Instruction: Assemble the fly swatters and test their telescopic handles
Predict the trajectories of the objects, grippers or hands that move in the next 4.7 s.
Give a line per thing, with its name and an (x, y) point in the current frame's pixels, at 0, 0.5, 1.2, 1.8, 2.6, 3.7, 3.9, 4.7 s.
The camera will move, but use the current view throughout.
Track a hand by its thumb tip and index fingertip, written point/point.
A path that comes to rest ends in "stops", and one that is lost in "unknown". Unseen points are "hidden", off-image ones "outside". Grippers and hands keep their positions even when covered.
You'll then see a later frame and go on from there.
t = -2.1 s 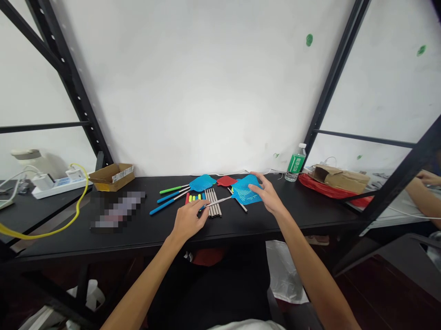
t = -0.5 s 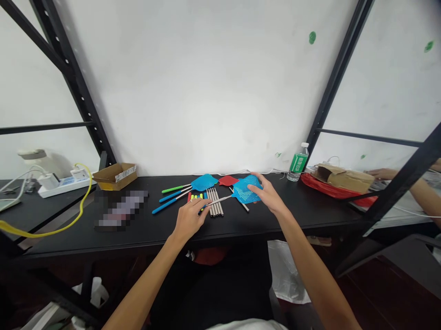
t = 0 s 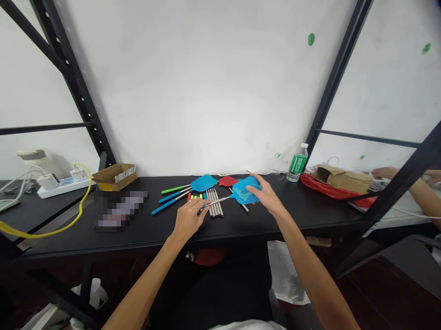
blue fly swatter: (232, 195) (231, 196) (230, 196) (244, 190) (237, 192) (232, 192) stops
right hand: (247, 186)/(248, 174) (245, 190)/(247, 174) (243, 191)/(247, 173) (263, 179)/(263, 172) (254, 182)/(254, 179) (249, 184)/(250, 182) stops

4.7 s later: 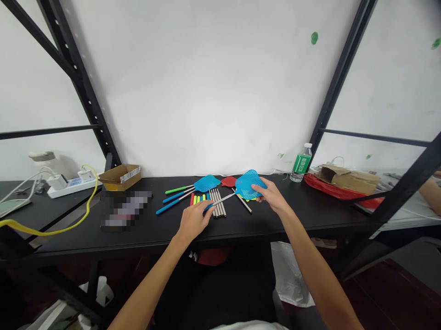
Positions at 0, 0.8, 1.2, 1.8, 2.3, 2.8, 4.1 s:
right hand: (251, 185)/(253, 185) (252, 184)/(252, 176) (254, 185)/(258, 174) (251, 186)/(257, 174) (258, 186)/(255, 176) (265, 186)/(257, 178) (260, 184)/(257, 180)

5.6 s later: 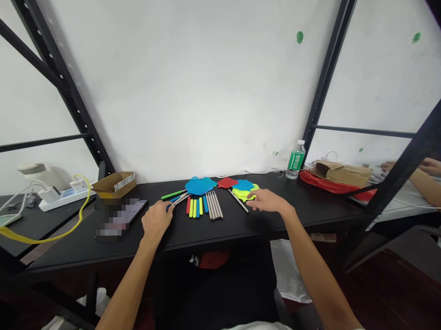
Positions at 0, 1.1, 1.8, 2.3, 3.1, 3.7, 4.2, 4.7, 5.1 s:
red handle grip: (188, 206) (190, 206) (190, 198) (220, 204) (221, 205) (221, 206) (220, 206) (220, 205) (214, 201)
telescopic metal rod: (238, 201) (233, 203) (256, 168) (260, 175) (247, 181) (244, 180) (241, 183) (240, 182) (225, 174)
left hand: (172, 205)/(172, 204) (188, 211)/(185, 215) (185, 206)/(182, 208) (212, 213)/(211, 213) (212, 214)/(213, 211) (212, 214)/(213, 213) (214, 214)/(217, 212) (213, 214)/(215, 212) (211, 211)/(212, 209)
right hand: (248, 200)/(246, 198) (240, 210)/(244, 216) (253, 179)/(256, 185) (247, 184)/(246, 185) (236, 192)/(235, 195) (234, 193)/(234, 195) (228, 198)/(227, 200) (230, 195)/(228, 195) (231, 195)/(229, 193)

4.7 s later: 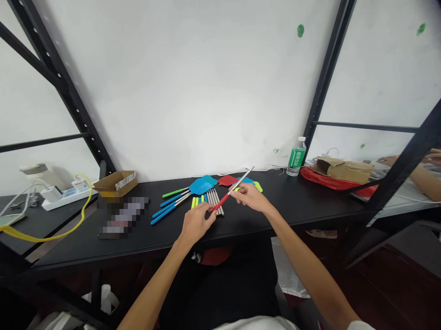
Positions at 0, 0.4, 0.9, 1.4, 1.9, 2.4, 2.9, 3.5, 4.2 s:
red handle grip: (221, 203) (215, 199) (220, 201) (221, 203) (222, 203) (220, 199) (221, 201) (220, 202) (211, 209)
telescopic metal rod: (241, 180) (226, 171) (236, 180) (239, 185) (239, 185) (239, 183) (239, 184) (239, 186) (227, 193)
right hand: (231, 193)/(229, 193) (232, 192)/(230, 190) (239, 183)/(233, 180) (240, 182)/(235, 185) (238, 183)/(239, 188) (240, 182)/(236, 182) (237, 184)/(239, 188) (236, 184)/(240, 189) (223, 197)/(227, 202)

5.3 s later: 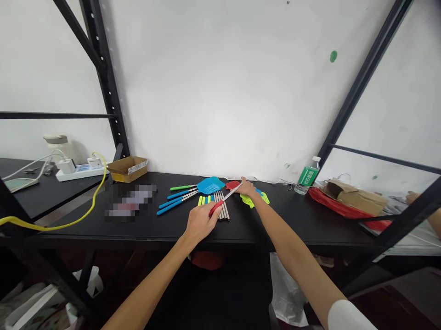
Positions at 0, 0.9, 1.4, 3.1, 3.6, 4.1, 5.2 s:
telescopic metal rod: (233, 191) (236, 194) (238, 197) (238, 198) (238, 197) (238, 197) (240, 201)
red swatter head: (233, 185) (259, 186) (260, 185) (250, 203) (263, 190) (266, 186) (267, 188)
right hand: (230, 191)/(242, 177) (259, 194)/(266, 183) (264, 192)/(265, 183) (250, 208)/(260, 200) (265, 191)/(265, 187) (273, 185)/(269, 184) (275, 184)/(271, 182)

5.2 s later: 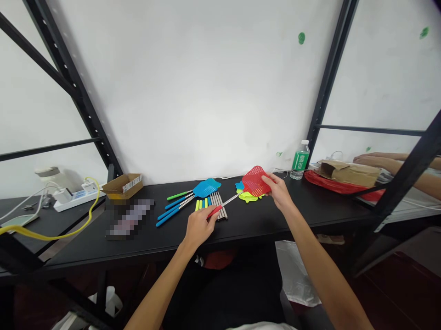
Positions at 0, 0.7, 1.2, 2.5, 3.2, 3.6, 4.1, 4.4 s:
red handle grip: (214, 211) (214, 210) (214, 211) (212, 212) (210, 212) (180, 204) (178, 208) hidden
telescopic metal rod: (232, 199) (230, 198) (229, 198) (227, 201) (225, 201) (190, 194) (190, 200) (191, 199)
red swatter head: (256, 182) (254, 183) (254, 181) (250, 186) (247, 187) (206, 179) (206, 188) (206, 189)
left hand: (218, 212)/(220, 209) (217, 211)/(219, 208) (217, 211)/(219, 210) (218, 212)/(219, 208) (215, 209)/(214, 206) (186, 201)/(184, 200) (185, 208)/(183, 206) (193, 206)/(191, 207)
right hand: (262, 177)/(259, 175) (260, 181)/(259, 172) (261, 180)/(259, 170) (254, 183)/(253, 174) (251, 185)/(250, 176) (247, 189)/(245, 181) (244, 193)/(241, 187) (239, 198)/(235, 196)

